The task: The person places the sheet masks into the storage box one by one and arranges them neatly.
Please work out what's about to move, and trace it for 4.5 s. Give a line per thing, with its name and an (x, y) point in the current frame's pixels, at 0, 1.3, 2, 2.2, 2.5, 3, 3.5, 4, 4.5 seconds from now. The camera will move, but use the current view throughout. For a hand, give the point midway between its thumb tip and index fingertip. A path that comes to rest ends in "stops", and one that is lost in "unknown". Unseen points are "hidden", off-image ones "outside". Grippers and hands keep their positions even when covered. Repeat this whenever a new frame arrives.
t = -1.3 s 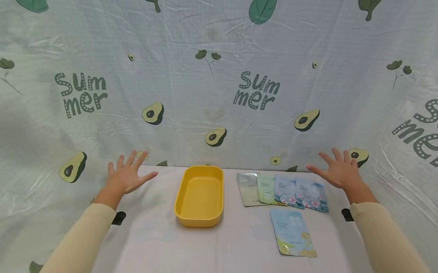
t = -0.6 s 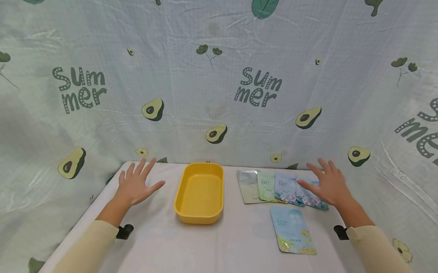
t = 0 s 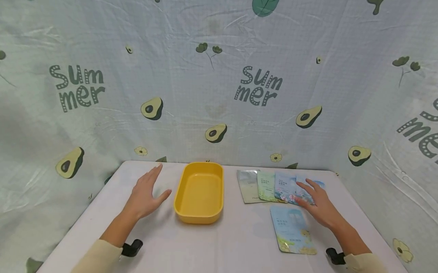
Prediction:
left hand: (163, 177) (175, 196) stops
right hand: (294, 191) (288, 211) (290, 213) stops

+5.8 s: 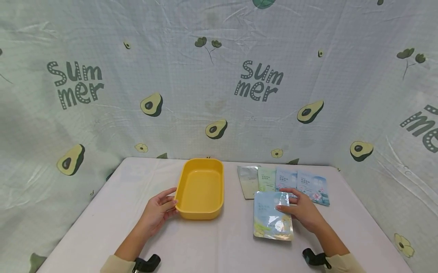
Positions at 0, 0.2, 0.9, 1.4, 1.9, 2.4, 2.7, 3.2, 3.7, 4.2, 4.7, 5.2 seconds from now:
light blue sheet mask packet with yellow-green print: (272, 215) (269, 213) (253, 205) (240, 198) (227, 193) (218, 190) (210, 189) (204, 189) (204, 190) (204, 191) (204, 192) (202, 197)
right hand: (275, 198) (272, 195) (256, 188) (243, 183) (232, 177) (223, 173) (216, 173) (209, 172) (208, 174) (209, 176) (211, 178) (214, 180)

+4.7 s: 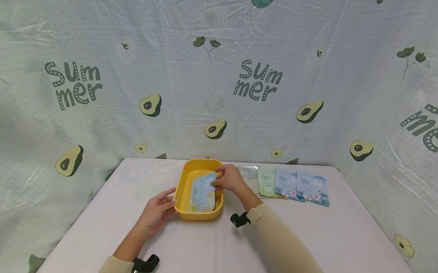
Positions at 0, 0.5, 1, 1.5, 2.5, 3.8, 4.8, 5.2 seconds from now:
right hand: (210, 178) (213, 180) (227, 181) (245, 183) (282, 183) (314, 178) stops

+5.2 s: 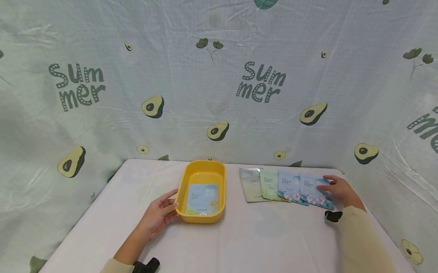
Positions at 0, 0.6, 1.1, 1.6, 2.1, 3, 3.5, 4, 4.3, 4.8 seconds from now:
blue sheet mask packet with pink lotus print: (316, 191) (316, 191) (316, 192) (315, 193) (314, 194) (315, 195) (313, 197) (309, 200) (306, 202) (297, 208)
right hand: (318, 182) (317, 183) (317, 184) (318, 185) (319, 185) (321, 184) (319, 186) (315, 189) (311, 192) (301, 194)

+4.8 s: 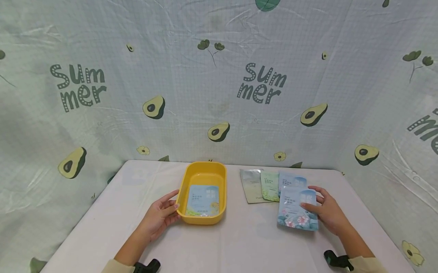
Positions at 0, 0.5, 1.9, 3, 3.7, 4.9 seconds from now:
blue sheet mask packet with pink lotus print: (298, 209) (286, 210) (247, 206) (223, 194) (213, 193) (206, 198)
right hand: (301, 195) (290, 195) (251, 191) (229, 180) (218, 178) (213, 182)

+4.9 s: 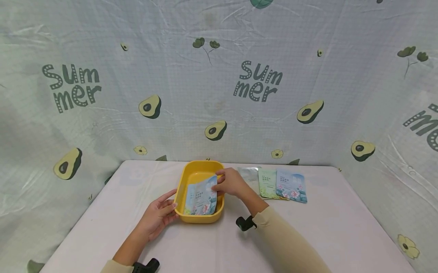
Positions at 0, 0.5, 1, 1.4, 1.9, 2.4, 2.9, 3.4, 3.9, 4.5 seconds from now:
right hand: (211, 181) (212, 182) (219, 184) (232, 183) (247, 184) (263, 185) (278, 182) (291, 178) (297, 172) (296, 170)

